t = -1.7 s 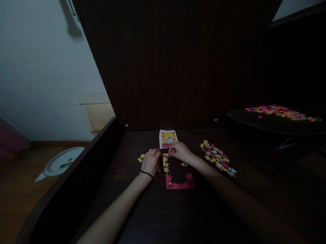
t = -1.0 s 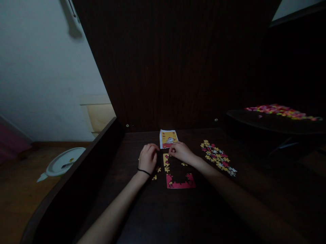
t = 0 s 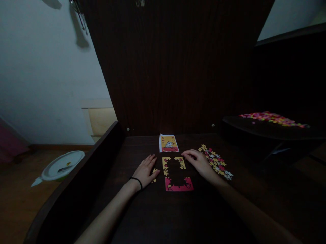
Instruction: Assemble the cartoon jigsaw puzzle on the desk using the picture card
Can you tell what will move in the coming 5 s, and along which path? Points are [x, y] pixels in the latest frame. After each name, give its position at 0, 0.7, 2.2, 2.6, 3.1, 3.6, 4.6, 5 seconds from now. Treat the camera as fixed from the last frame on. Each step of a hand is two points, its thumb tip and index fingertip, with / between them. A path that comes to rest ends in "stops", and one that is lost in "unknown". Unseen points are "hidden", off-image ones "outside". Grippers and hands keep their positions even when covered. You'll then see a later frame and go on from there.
left hand: [159, 171]/[157, 159] [159, 178]/[157, 158] [160, 171]/[164, 161] unknown
right hand: [184, 154]/[181, 156] [182, 157]/[179, 159] [175, 164]/[171, 158] [173, 166]/[169, 160] [175, 165]/[171, 162] [185, 158]/[180, 162] [188, 153]/[186, 162] [187, 154]/[186, 164]

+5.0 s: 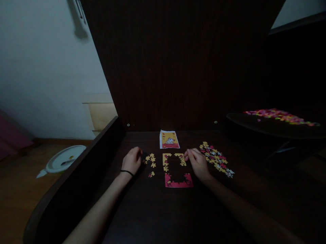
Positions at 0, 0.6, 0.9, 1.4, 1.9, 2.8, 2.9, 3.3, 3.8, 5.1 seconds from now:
yellow and pink puzzle piece: [151, 174] [151, 174] [151, 174] [151, 174] [151, 174] [151, 174] [151, 174] [152, 174] [151, 173] [175, 166]
left hand: [137, 157]/[141, 156] [146, 163]/[142, 161] [143, 163]/[142, 161] [142, 164]/[142, 161] [141, 164]/[141, 161] [151, 179]/[151, 172] [150, 178]/[151, 172] [149, 175]/[152, 174] [150, 175]/[151, 174] [163, 163]/[164, 163]
right hand: [188, 150]/[186, 160] [188, 150]/[186, 160] [188, 150]/[186, 160] [187, 151]/[186, 161] [187, 151]/[186, 160] [187, 151]/[186, 160] [188, 151]/[186, 160] [187, 150]/[186, 160] [187, 150]/[186, 160] [176, 164]/[176, 165]

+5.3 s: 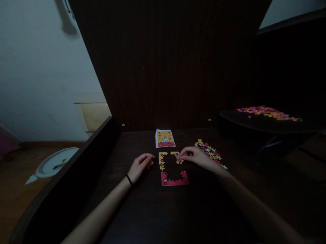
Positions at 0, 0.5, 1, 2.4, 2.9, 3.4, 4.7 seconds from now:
yellow and pink puzzle piece: [179, 158] [181, 164] stops
left hand: [153, 156]/[154, 158] [151, 156]/[153, 158] [151, 155]/[153, 159] [157, 171]/[164, 165] [157, 170]/[164, 162] [153, 164]/[159, 158] [141, 164]/[139, 161]
right hand: [179, 158]/[179, 158] [181, 163]/[181, 165] [182, 164]/[181, 167] [182, 162]/[180, 164] [181, 160]/[179, 163] [180, 155]/[179, 157] [182, 148]/[180, 149]

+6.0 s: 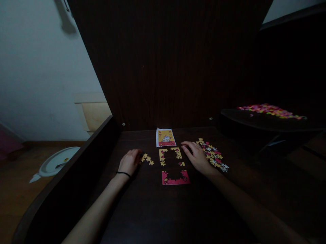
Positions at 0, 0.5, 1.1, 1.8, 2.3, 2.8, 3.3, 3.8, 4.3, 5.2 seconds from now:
yellow puzzle piece: [149, 159] [149, 159] [149, 159] [149, 159] [149, 161] [149, 162] [169, 160] [179, 152] [180, 157] [180, 156]
left hand: [138, 155]/[141, 154] [148, 161]/[149, 158] [146, 159]/[149, 158] [143, 157]/[147, 155] [147, 162]/[147, 161] [147, 163]/[147, 161] [168, 162]/[168, 159] [176, 166]/[178, 158] [178, 173]/[183, 166] [179, 174]/[183, 166]
right hand: [184, 147]/[181, 145] [183, 147]/[181, 146] [180, 157]/[181, 160] [180, 161]/[181, 162] [179, 156]/[182, 158] [179, 155]/[182, 158] [173, 159]/[171, 157] [180, 153]/[179, 151] [181, 159]/[180, 159] [181, 156]/[181, 156]

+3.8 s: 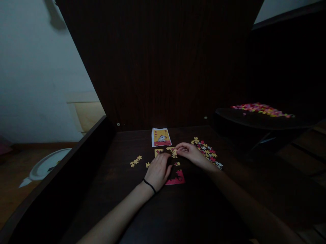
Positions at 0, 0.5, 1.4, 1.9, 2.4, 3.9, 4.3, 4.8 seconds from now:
yellow puzzle piece: [136, 161] [136, 161] [136, 161] hidden hidden [139, 147] [140, 155] hidden
yellow puzzle piece: [140, 158] [140, 158] [140, 158] [140, 158] [140, 158] [140, 158] [140, 158] [138, 166]
left hand: [172, 166]/[173, 158] [173, 172]/[178, 165] [174, 173]/[178, 165] [157, 158]/[159, 156] [139, 161]/[140, 159] [141, 147]/[140, 146] [138, 153]/[140, 154] [139, 168]/[141, 163]
right hand: [175, 152]/[175, 151] [176, 159]/[176, 158] [176, 155]/[176, 155] [177, 151]/[177, 151] stops

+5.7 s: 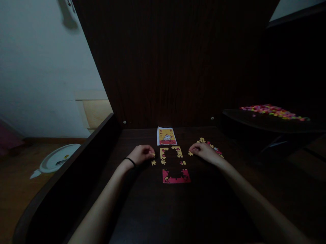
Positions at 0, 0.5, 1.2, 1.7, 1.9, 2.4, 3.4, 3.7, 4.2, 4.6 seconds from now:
yellow puzzle piece: [191, 153] [187, 155] [175, 157] [174, 158] [173, 158] [162, 151] stops
yellow puzzle piece: [153, 155] [173, 158] [176, 162] [174, 163] [175, 161] [183, 159] stops
left hand: [154, 156]/[154, 156] [172, 158]/[172, 157] [176, 162]/[176, 162] [173, 160]/[173, 160] [173, 160]/[172, 159] [164, 153]/[161, 152] [164, 154]/[159, 153] [163, 153]/[158, 152] stops
right hand: [191, 150]/[189, 152] [186, 153]/[186, 154] [175, 157]/[176, 156] [173, 161]/[173, 159] [176, 159]/[175, 157] [183, 158]/[182, 157] stops

